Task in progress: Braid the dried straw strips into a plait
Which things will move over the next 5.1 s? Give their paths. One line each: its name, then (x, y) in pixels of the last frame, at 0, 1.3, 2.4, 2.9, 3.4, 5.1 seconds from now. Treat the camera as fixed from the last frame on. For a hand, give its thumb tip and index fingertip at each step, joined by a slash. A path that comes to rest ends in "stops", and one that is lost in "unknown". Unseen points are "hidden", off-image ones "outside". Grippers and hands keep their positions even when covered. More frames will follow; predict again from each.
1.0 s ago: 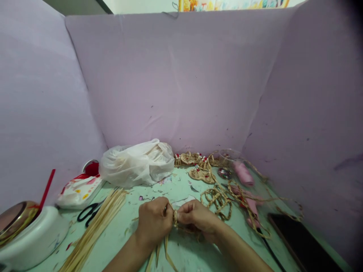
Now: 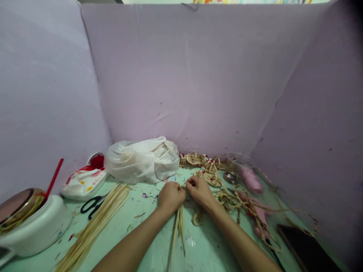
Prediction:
right hand: (188, 185)/(186, 187) (189, 183)/(185, 183) (199, 191)/(197, 191) (186, 188)/(184, 187) (185, 190)/(186, 193) (189, 192)/(188, 191)

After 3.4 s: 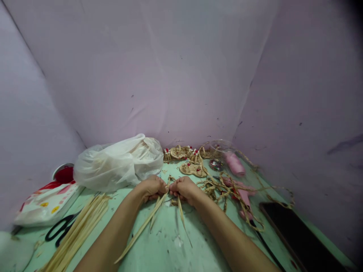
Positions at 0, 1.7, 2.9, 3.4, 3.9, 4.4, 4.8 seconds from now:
left hand: (168, 190)/(164, 191) (172, 187)/(174, 191) (169, 192)/(166, 194) stops
right hand: (170, 189)/(171, 191) (174, 190)/(172, 189) (174, 196)/(173, 201) (181, 194)/(178, 194) (202, 197)/(198, 196) (227, 150)/(228, 148) (234, 184)/(216, 179)

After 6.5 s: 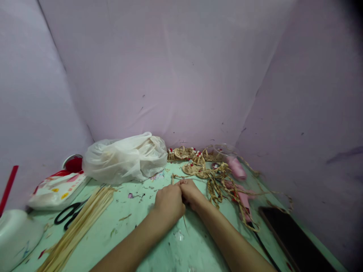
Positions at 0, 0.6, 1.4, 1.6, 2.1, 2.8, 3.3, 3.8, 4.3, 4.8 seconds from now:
straw plait with loose working strands: (178, 185) (175, 190) (173, 190) (172, 191) (172, 190) (173, 190) (175, 189) (173, 190) (174, 191) (172, 193)
left hand: (181, 203)/(182, 200) (174, 191)/(177, 193) unknown
right hand: (178, 191)/(175, 191) (176, 190)/(176, 192) (176, 192)/(177, 195) (175, 195)/(175, 196) (175, 189)/(172, 191) (176, 192)/(177, 194) (175, 191)/(178, 193) (176, 192)/(176, 192) (180, 194)/(179, 193) (178, 196)/(177, 198)

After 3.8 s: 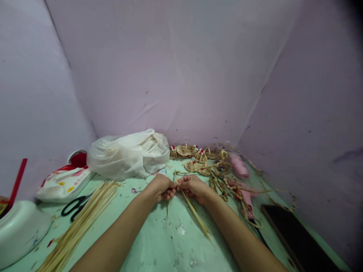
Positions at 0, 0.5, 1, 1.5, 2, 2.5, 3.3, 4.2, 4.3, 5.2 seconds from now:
single dried straw strip: hidden hidden hidden hidden hidden hidden (117, 202) (155, 216) (155, 213) (158, 209)
left hand: (177, 187)/(178, 190) (177, 188)/(176, 188) (175, 188)/(170, 186) (175, 189)/(173, 189) (138, 176)/(139, 179) (106, 191)/(108, 186) (127, 171)/(129, 172) (171, 187)/(173, 191) (172, 186)/(173, 190) (175, 190)/(169, 194)

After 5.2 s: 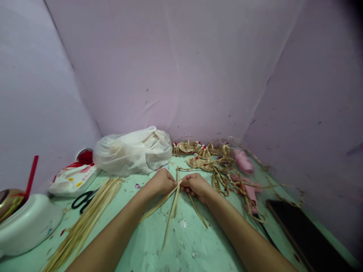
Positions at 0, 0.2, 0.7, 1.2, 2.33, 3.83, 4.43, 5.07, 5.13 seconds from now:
single dried straw strip: (161, 203) (160, 203) (161, 203) (161, 203) (177, 222) (205, 225) (205, 227) (206, 218) (208, 218)

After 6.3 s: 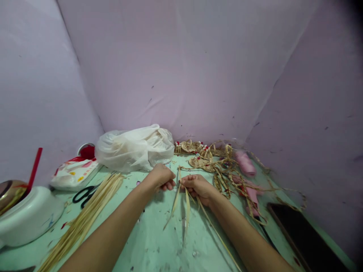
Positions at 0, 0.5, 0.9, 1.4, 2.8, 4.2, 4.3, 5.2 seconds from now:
left hand: (177, 178)/(177, 182) (181, 185)/(178, 186) (179, 186)/(177, 187) (178, 185)/(174, 185) (191, 201)/(192, 198) (180, 188)/(176, 188) (180, 187)/(176, 188) (187, 202)/(187, 197)
right hand: (182, 183)/(182, 185) (182, 187)/(182, 187) (185, 190)/(185, 195) (181, 190)/(184, 200) (185, 188)/(188, 187) (185, 189)/(185, 193) (187, 183)/(186, 186) (185, 189)/(187, 188)

